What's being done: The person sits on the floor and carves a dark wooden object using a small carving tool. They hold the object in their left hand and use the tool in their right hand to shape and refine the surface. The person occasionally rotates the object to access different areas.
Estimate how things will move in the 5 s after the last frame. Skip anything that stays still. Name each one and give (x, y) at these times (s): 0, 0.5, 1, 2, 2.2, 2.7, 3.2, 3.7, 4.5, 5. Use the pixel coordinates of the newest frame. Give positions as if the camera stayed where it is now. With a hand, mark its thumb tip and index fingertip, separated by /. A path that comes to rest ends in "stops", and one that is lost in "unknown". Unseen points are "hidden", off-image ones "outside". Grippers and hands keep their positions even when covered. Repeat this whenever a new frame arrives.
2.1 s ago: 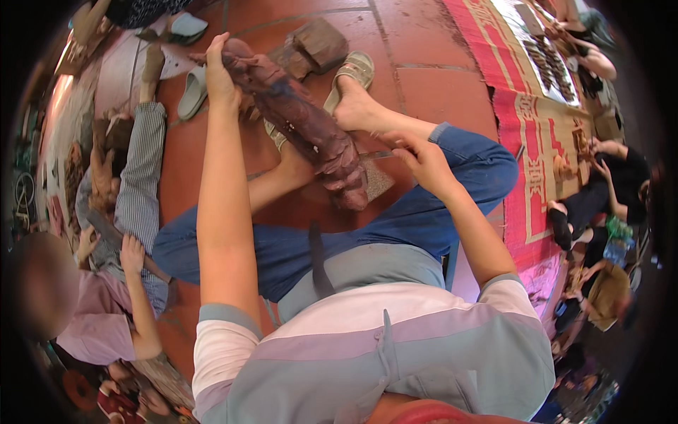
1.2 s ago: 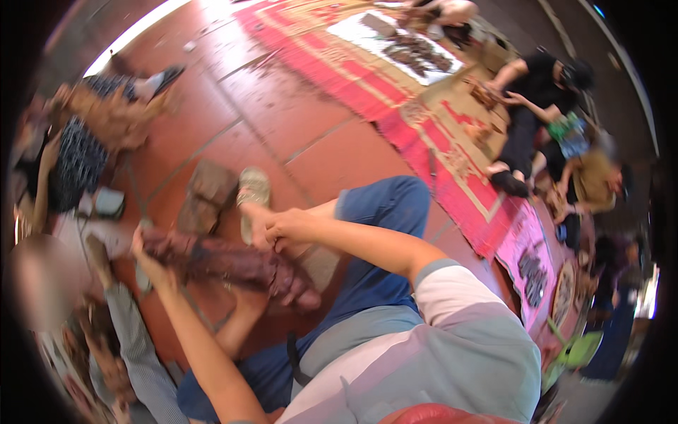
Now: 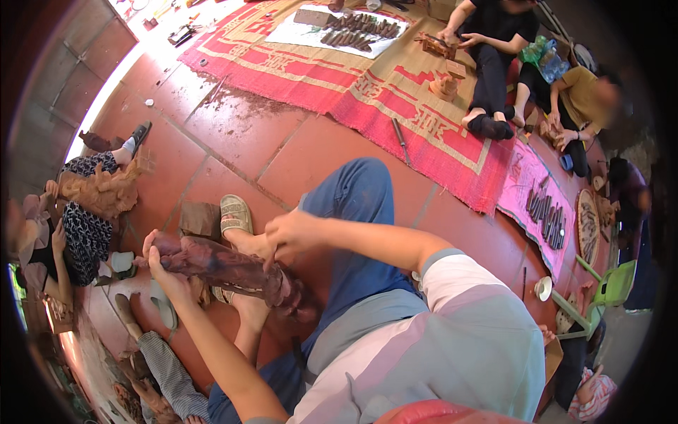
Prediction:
dark wooden statue: (233, 272) (228, 287) (230, 282) (231, 285) (229, 282) (227, 281) (231, 281) (227, 285) (224, 281) (227, 277)
slim brown carving tool: (269, 261) (261, 242) (262, 227) (254, 231) (267, 288) (265, 281) (267, 231) (261, 249) (265, 291) (268, 281)
left hand: (150, 252)/(151, 236) (140, 289)/(140, 276) (140, 279)/(143, 266) (139, 279)/(141, 266) (141, 271)/(143, 258) (142, 271)/(144, 259) (148, 270)/(149, 258) stops
right hand: (277, 260)/(277, 252) (267, 241)/(263, 235) (269, 226)/(270, 221) (261, 237)/(260, 234) (270, 282)/(264, 280) (273, 275)/(268, 271) (274, 232)/(273, 225) (269, 245)/(266, 242) (273, 288)/(272, 282) (286, 275)/(272, 274)

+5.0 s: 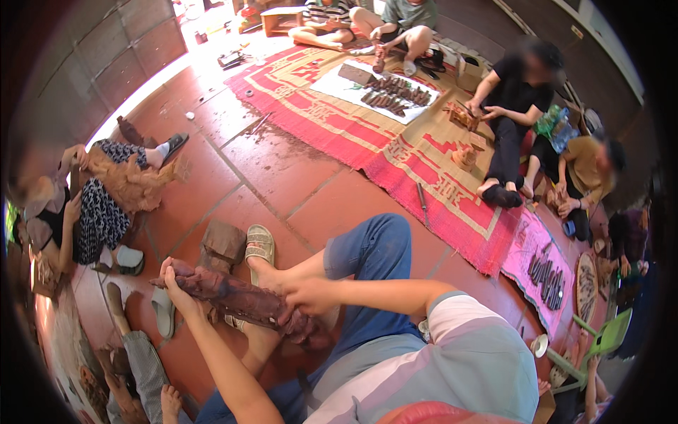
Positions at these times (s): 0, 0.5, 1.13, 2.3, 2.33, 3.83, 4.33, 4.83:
slim brown carving tool: (284, 313) (285, 313) (287, 313) hidden hidden hidden (257, 307) (280, 317)
right hand: (303, 311)/(291, 306) (295, 300)/(288, 297) (301, 309)/(291, 311) (316, 303)/(302, 306) (314, 303)/(301, 306) (312, 277)/(291, 277) (291, 303)/(272, 303) (299, 308)/(291, 307)

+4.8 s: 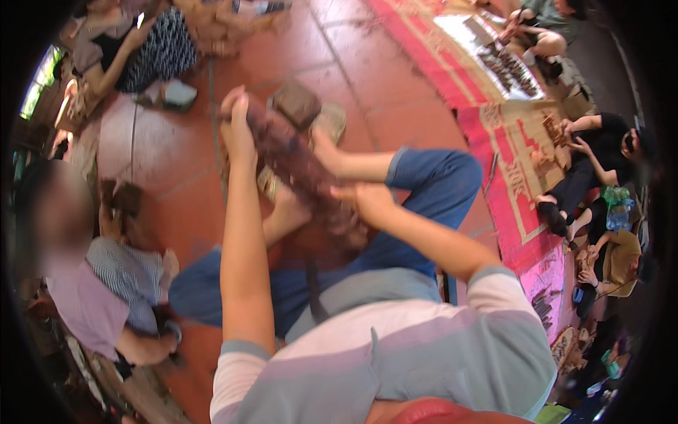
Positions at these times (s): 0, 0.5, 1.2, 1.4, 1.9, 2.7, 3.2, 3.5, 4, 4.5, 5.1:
dark wooden statue: (300, 166) (315, 189) (357, 219) (362, 231) (380, 184) (414, 164) (420, 168) (429, 166) (421, 162) (418, 151) (418, 151)
slim brown carving tool: (329, 194) (357, 217) (406, 212) (468, 173) (524, 178) (525, 212) (515, 211) (516, 211) (520, 216) (500, 204) (482, 225)
left hand: (242, 100)/(245, 91) (273, 132)/(267, 114) (374, 183)/(366, 157) (375, 193)/(363, 164) (401, 138)/(394, 111) (437, 135)/(416, 92) (430, 132)/(418, 84) (440, 137)/(431, 93) (431, 128)/(427, 107) (375, 190)/(375, 154) (349, 223)/(352, 196)
right hand: (347, 196)/(338, 192) (387, 215)/(374, 207) (427, 222)/(408, 193) (473, 201)/(471, 164) (520, 192)/(527, 166) (523, 223)/(528, 201) (514, 223)/(518, 196) (515, 224)/(519, 197) (518, 226)/(523, 199) (500, 213)/(505, 183) (485, 228)/(487, 207)

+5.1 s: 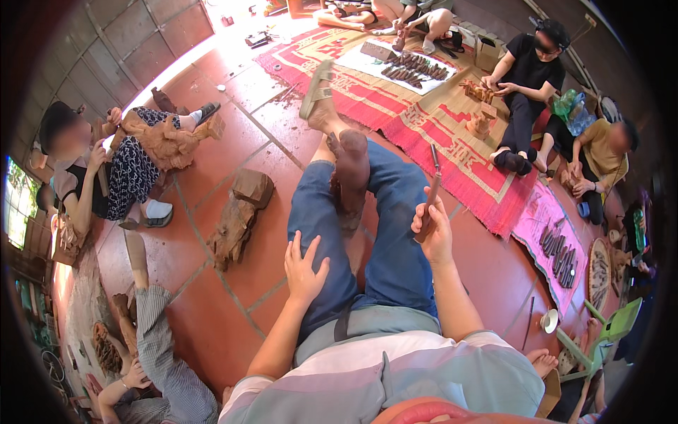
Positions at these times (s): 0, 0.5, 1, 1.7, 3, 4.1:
slim brown carving tool: (429, 206) (414, 220) (352, 132) (360, 151) (368, 187) (367, 190)
left hand: (326, 261)/(317, 239) (311, 255)/(302, 233) (344, 165)/(308, 135) (344, 184)/(335, 145) (324, 128)/(327, 111) (326, 131)/(331, 123)
right hand: (431, 207)/(426, 189) (415, 216)/(415, 204) (368, 144)/(362, 130) (372, 166)/(368, 149) (376, 201)/(374, 187) (380, 201)/(376, 188)

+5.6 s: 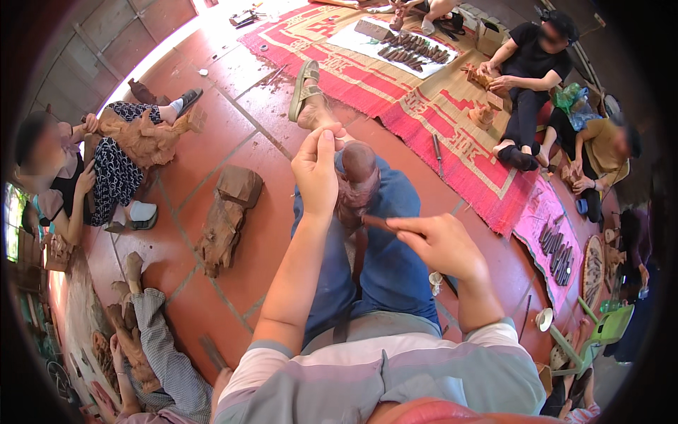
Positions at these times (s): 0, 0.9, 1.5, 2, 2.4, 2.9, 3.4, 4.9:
slim brown carving tool: (386, 225) (384, 207) (356, 193) (352, 192) (400, 223) (395, 209) (338, 186) (355, 202)
left hand: (327, 135)/(340, 128) (317, 138)/(332, 135) (327, 144)/(341, 143) (325, 146)/(340, 144) (324, 140)/(339, 140) (314, 140)/(333, 135) (300, 149)/(333, 140) (315, 152)/(341, 147)
right hand: (400, 228)/(391, 212) (396, 224)/(390, 208) (368, 213)/(363, 197) (363, 211)/(358, 195) (404, 235)/(401, 221) (404, 227)/(399, 211) (354, 205)/(346, 188) (358, 222)/(353, 190)

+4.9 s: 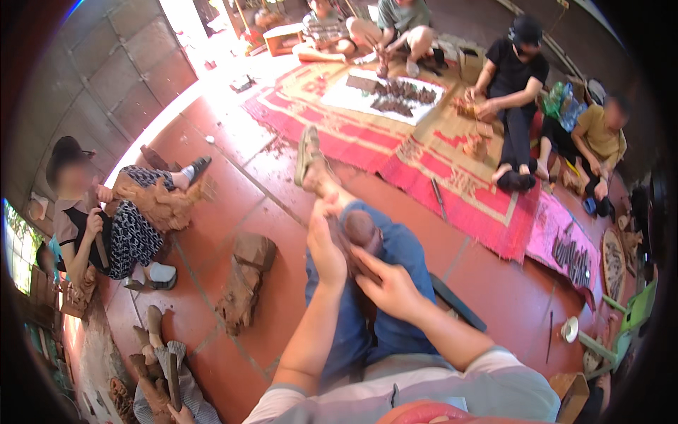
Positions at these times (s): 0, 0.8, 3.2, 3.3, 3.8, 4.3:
slim brown carving tool: (355, 259) (334, 249) (349, 250) (347, 249) (338, 240) (354, 261)
left hand: (312, 219)/(335, 211) (296, 218)/(317, 213) (320, 216)/(337, 208) (322, 217)/(338, 208) (314, 217)/(333, 207) (313, 216)/(335, 205)
right hand: (360, 277)/(352, 248) (347, 279)/(335, 243) (362, 283)/(350, 247) (360, 276)/(348, 241) (355, 272)/(337, 236) (366, 286)/(352, 247)

